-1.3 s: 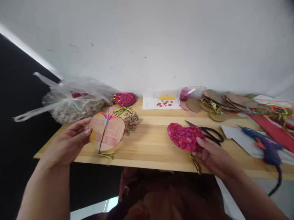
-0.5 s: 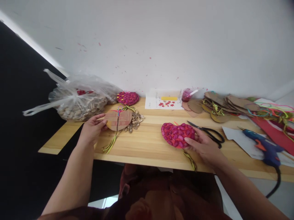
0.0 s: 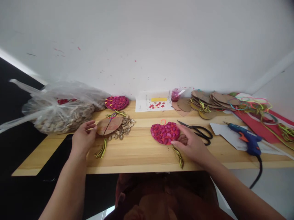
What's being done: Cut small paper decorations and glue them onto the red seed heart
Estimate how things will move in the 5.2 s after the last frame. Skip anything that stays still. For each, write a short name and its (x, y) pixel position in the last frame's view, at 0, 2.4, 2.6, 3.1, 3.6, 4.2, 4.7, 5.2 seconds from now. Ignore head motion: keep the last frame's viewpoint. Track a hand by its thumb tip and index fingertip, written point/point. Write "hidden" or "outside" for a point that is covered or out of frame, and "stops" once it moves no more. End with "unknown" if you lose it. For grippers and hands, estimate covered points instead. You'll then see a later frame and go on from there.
yellow paper strip: (159, 100) (159, 100) (159, 100) (159, 100) (159, 100) (157, 100) (155, 99) (154, 114)
left hand: (98, 128)/(95, 122) (148, 109)/(149, 106) (149, 109)/(149, 107) (149, 109)/(148, 103) (149, 111)/(149, 104) (149, 111)/(149, 103) (155, 100)/(152, 94) (160, 116)/(157, 112)
right hand: (173, 140)/(175, 125) (232, 139)/(228, 142) (249, 144)/(252, 147) (259, 152)/(262, 152) (187, 124)/(187, 124) (161, 100)/(161, 100) (160, 105)/(160, 105) (160, 118)/(162, 118)

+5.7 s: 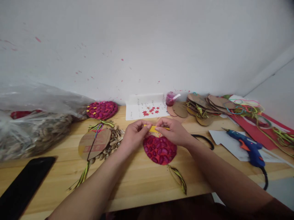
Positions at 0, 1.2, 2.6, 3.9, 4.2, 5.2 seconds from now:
yellow paper strip: (153, 129) (156, 127) (160, 133) stops
left hand: (153, 125)/(151, 126) (148, 121)/(149, 123) (150, 133)/(151, 135) stops
right hand: (156, 128)/(158, 131) (158, 127)/(160, 131) (156, 111)/(151, 110) (157, 109)/(153, 111) (153, 113)/(145, 114) (159, 114)/(152, 112)

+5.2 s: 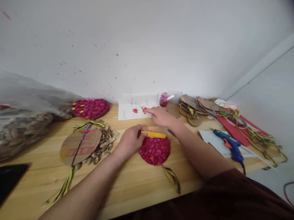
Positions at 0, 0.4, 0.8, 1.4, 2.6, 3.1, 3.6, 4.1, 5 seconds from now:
yellow paper strip: (154, 134) (152, 127) (151, 126) (152, 129) (152, 128) stops
left hand: (145, 134)/(145, 136) (144, 129)/(143, 130) (144, 128)/(143, 129) (145, 130)/(145, 129) (144, 129)/(144, 129) (144, 127)/(145, 123) (146, 129)/(147, 126) (141, 121)/(143, 126) (146, 127)/(145, 128)
right hand: (154, 115)/(146, 112) (175, 110)/(174, 111) (172, 118)/(171, 116) (169, 115)/(169, 116) (161, 120)/(158, 115) (156, 125)/(156, 127) (154, 128)/(155, 130) (156, 127)/(158, 129) (154, 127)/(155, 129)

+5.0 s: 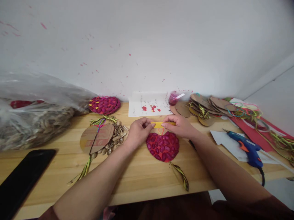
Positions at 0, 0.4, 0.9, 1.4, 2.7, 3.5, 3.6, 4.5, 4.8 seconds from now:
yellow paper strip: (160, 125) (159, 123) (160, 122) (161, 122) (156, 122) stops
left hand: (156, 124)/(154, 125) (150, 124)/(150, 120) (149, 125)/(150, 120) (150, 126)/(152, 121) (148, 116)/(149, 116) (145, 118)/(149, 117) (146, 118)/(149, 117) (148, 119)/(149, 117) (149, 119)/(149, 117)
right hand: (163, 125)/(164, 127) (164, 120)/(163, 122) (162, 115)/(161, 116) (154, 111)/(152, 111) (149, 115)/(148, 115) (148, 115)/(148, 116) (150, 116)/(148, 116) (151, 116)/(152, 118) (150, 117)/(152, 118)

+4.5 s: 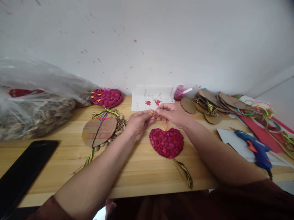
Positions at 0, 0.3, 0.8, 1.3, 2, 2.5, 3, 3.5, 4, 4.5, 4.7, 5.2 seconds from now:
yellow paper strip: (159, 118) (159, 118) (159, 117) (159, 117) (159, 117) (165, 117) (167, 118) (168, 118) (165, 119) (164, 119) stops
small red paper star: hidden (154, 113) (155, 113) (155, 113) (157, 112) (160, 107) (167, 103) (171, 102) hidden hidden hidden hidden
left hand: (153, 114)/(154, 112) (153, 113)/(154, 112) (151, 113)/(152, 111) (151, 113)/(152, 112) (152, 113)/(153, 112) (152, 116)/(155, 112) (153, 116)/(155, 112) (154, 116)/(157, 113) (156, 118)/(157, 113) (157, 118)/(159, 111) (159, 118)/(158, 110) (161, 117)/(157, 115)
right hand: (156, 111)/(157, 113) (155, 112)/(157, 113) (157, 111)/(158, 112) (157, 113)/(158, 114) (159, 112)/(159, 113) (161, 107)/(162, 108) (168, 104)/(169, 105) (173, 103)/(172, 103) (161, 112)/(158, 112) (158, 115)/(157, 116) stops

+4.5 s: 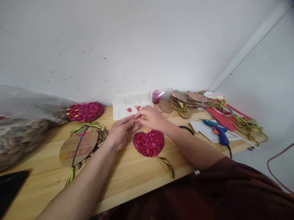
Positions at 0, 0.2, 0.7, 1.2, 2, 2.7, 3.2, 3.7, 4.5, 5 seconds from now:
yellow paper strip: (143, 122) (142, 122) (141, 123) (142, 123) (147, 121) (148, 121) (148, 121) (148, 121) (147, 121) (151, 121)
small yellow paper star: hidden hidden hidden hidden (135, 119) (136, 119) (137, 119) (138, 120) (126, 115) (129, 110)
left hand: (136, 122)/(137, 116) (137, 122)/(136, 116) (138, 121)/(136, 120) (138, 120)/(135, 122) (138, 120)/(134, 122) (138, 121)/(135, 123) (139, 122)/(136, 123) (140, 123)/(137, 123) (129, 115)/(125, 117) (131, 112)/(128, 113)
right hand: (137, 120)/(136, 120) (137, 120)/(137, 120) (136, 118)/(136, 119) (136, 118)/(136, 118) (203, 110)/(205, 112) (204, 109)/(200, 108) (202, 109)/(199, 109) (202, 110)/(203, 111) (157, 118)/(159, 119) (162, 117)/(163, 118)

